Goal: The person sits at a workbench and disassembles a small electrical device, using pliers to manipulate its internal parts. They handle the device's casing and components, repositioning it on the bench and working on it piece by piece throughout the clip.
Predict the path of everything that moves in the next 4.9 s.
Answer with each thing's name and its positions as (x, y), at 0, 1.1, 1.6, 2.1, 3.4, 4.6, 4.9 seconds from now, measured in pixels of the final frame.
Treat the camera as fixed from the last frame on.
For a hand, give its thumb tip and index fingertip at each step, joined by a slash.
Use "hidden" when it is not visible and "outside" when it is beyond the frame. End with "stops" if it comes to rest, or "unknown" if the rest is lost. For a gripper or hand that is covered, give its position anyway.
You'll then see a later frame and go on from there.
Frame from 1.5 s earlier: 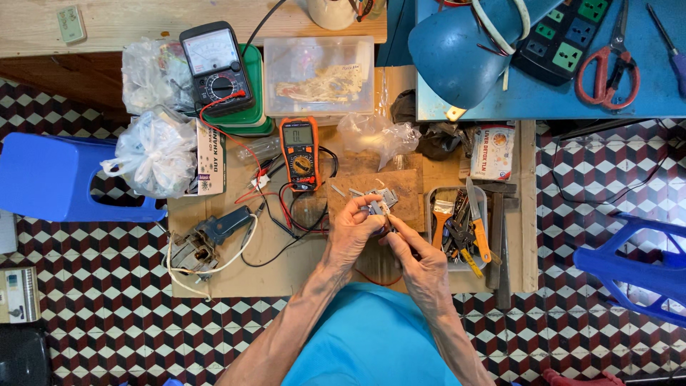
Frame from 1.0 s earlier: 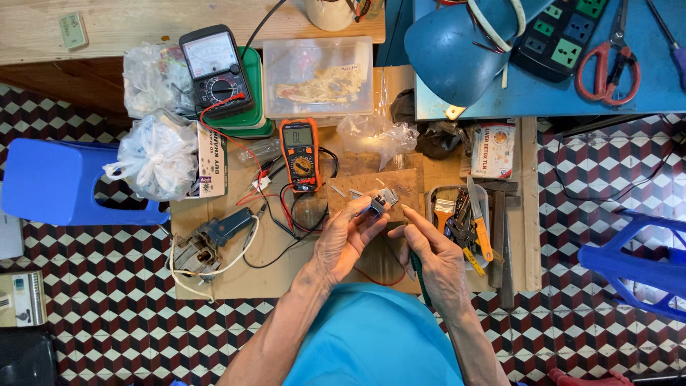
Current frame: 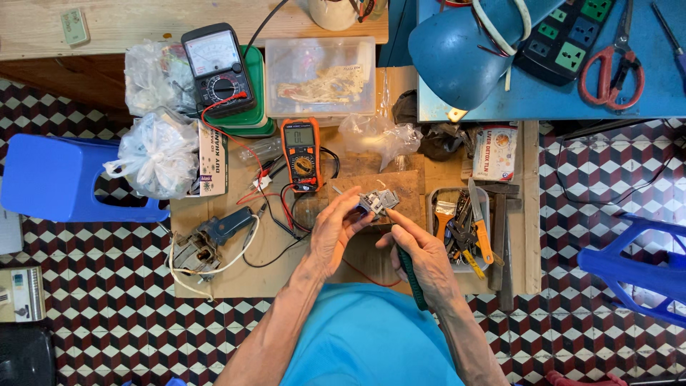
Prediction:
green-handled cutter tool: (406, 263) (394, 255) (383, 233) (382, 235) (398, 261) (397, 253) (397, 253)
left hand: (352, 199)/(360, 189) (363, 209)/(369, 190) (362, 210)/(371, 187) (364, 214)/(371, 184) (351, 195)/(363, 203) (365, 198)/(370, 201) (365, 197)/(371, 204)
right hand: (399, 229)/(390, 211) (389, 235)/(378, 211) (386, 239)/(377, 216) (386, 238)/(377, 216) (390, 230)/(380, 212) (389, 222)/(381, 206) (390, 222)/(380, 206)

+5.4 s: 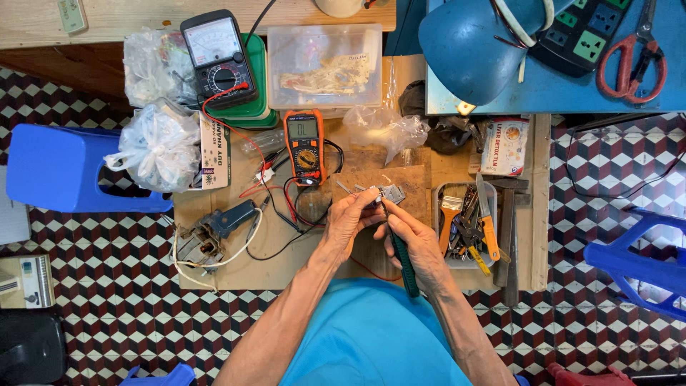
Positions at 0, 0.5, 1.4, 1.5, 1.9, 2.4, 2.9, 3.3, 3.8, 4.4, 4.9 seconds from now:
small transformer-like electrical component: (374, 200) (374, 200) (375, 200) (375, 200) (377, 200) (380, 198) (373, 196) (371, 198) (363, 200) stops
green-handled cutter tool: (400, 249) (395, 247) (392, 240) (391, 240) (397, 245) (418, 244) (403, 255) (404, 253) (398, 249) stops
left hand: (370, 192)/(376, 200) (370, 192)/(375, 200) (371, 190)/(377, 197) (371, 190)/(377, 199) (374, 192)/(378, 198) (373, 191)/(377, 194) (372, 194)/(372, 187) (370, 194)/(371, 189) (365, 192)/(364, 188) (365, 193)/(362, 187) (367, 195)/(359, 184)
right hand: (394, 219)/(383, 201) (389, 219)/(382, 203) (387, 215)/(384, 198) (386, 214)/(382, 197) (392, 216)/(385, 200) (415, 211)/(416, 192) (396, 221)/(387, 202) (394, 220)/(386, 203) (386, 216)/(378, 203) (386, 216)/(378, 202) (384, 215)/(378, 215)

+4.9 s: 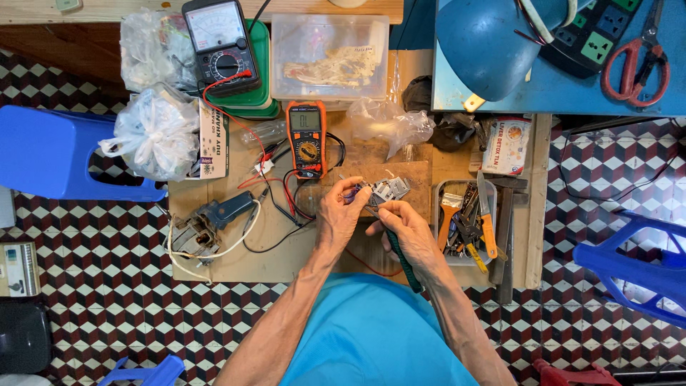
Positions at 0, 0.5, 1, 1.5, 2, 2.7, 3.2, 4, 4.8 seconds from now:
green-handled cutter tool: (394, 244) (387, 242) (384, 237) (406, 278) hidden hidden hidden (474, 243) (457, 219)
left hand: (368, 190)/(359, 179) (363, 191)/(359, 182) (367, 189)/(359, 185) (371, 191)/(357, 187) (358, 189)/(354, 188) (360, 188)/(355, 188) (360, 188)/(356, 187) (372, 211)/(355, 186) (376, 187)/(351, 169)
right hand: (385, 211)/(378, 211) (379, 209)/(382, 217) (378, 210)/(384, 218) (378, 214)/(381, 220) (369, 218)/(373, 220) (368, 215)/(381, 210) (369, 215)/(379, 212) (472, 216)/(487, 206) (493, 211)/(514, 206)

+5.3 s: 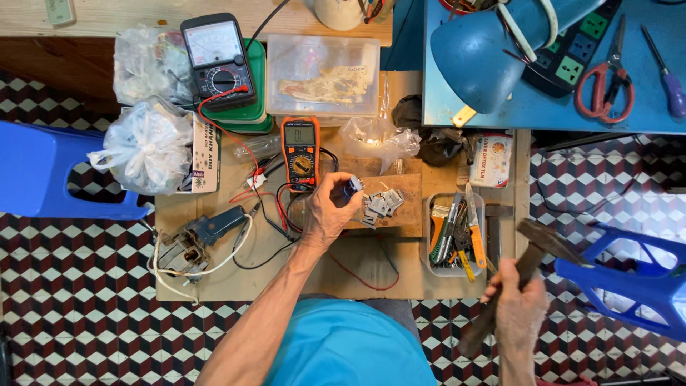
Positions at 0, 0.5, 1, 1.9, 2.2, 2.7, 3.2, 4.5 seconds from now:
small transformer-like electrical component: (345, 191) (363, 192) (360, 195) (362, 194) (363, 194) (366, 197) (375, 191) (366, 200)
wooden-handled hammer: (520, 273) (402, 208) (390, 208) (390, 213) (392, 213) (390, 214) (405, 212) (393, 213)
left hand: (360, 192)/(348, 178) (374, 198)/(366, 178) (371, 198)/(365, 176) (371, 200)/(364, 180) (371, 199)/(364, 181) (378, 202)/(369, 181) (380, 200)/(373, 180) (379, 206)/(372, 184)
right hand: (505, 263)/(503, 267) (398, 215)/(406, 194) (386, 215)/(393, 188) (385, 223)/(394, 196) (390, 222)/(397, 196) (392, 226)/(397, 198) (403, 224)/(412, 197) (394, 223)/(401, 198)

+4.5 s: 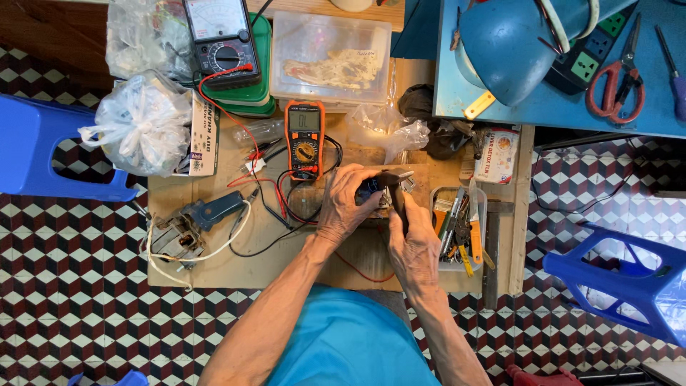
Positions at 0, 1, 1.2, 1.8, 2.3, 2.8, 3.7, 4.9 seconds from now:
small transformer-like electrical component: (369, 190) (369, 189) (369, 187) (374, 200) (368, 199) (368, 198) (353, 193) (326, 209)
wooden-handled hammer: (398, 204) (406, 216) (470, 246) stops
left hand: (381, 196)/(376, 173) (376, 199)/(370, 175) (377, 193)/(371, 172) (360, 207)/(363, 180) (360, 206)/(366, 184) (363, 200)/(367, 185) (347, 188)/(350, 180) (320, 203)/(320, 187)
right hand: (397, 214)/(406, 189) (403, 227)/(414, 205) (461, 254)/(476, 244) (396, 222)/(405, 200) (375, 215)/(380, 193) (378, 210)/(378, 193) (436, 206)/(430, 201) (437, 234)/(451, 229)

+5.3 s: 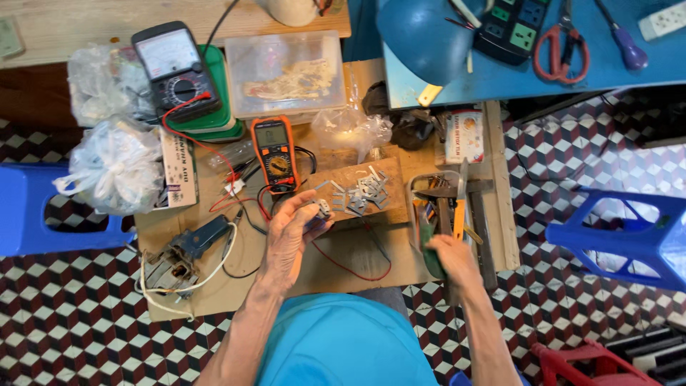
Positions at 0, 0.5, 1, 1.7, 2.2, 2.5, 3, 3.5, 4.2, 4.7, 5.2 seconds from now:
small transformer-like electrical component: (318, 212) (340, 184) (351, 181) (352, 181) (352, 185) (352, 186) (355, 186) (355, 185) (358, 193) (358, 190) (354, 201)
green-handled cutter tool: (429, 244) (393, 230) (381, 226) (374, 227) (376, 231) (376, 232) (378, 230) (379, 229) (367, 206) (383, 234) (377, 245)
left hand: (313, 207)/(315, 194) (336, 176)/(339, 168) (348, 172)/(349, 165) (348, 176)/(351, 168) (349, 179)/(353, 172) (350, 180)/(354, 172) (352, 180)/(356, 173) (353, 179)/(356, 172) (356, 187)/(355, 181) (353, 187)/(357, 178) (344, 195)/(353, 184)
right hand: (429, 245)/(429, 247) (391, 224)/(386, 194) (381, 202)/(369, 181) (373, 205)/(362, 184) (375, 211)/(367, 189) (376, 211)/(364, 191) (376, 211)/(366, 190) (376, 210)/(367, 189) (369, 214)/(368, 192) (384, 211)/(373, 189) (376, 222)/(365, 201)

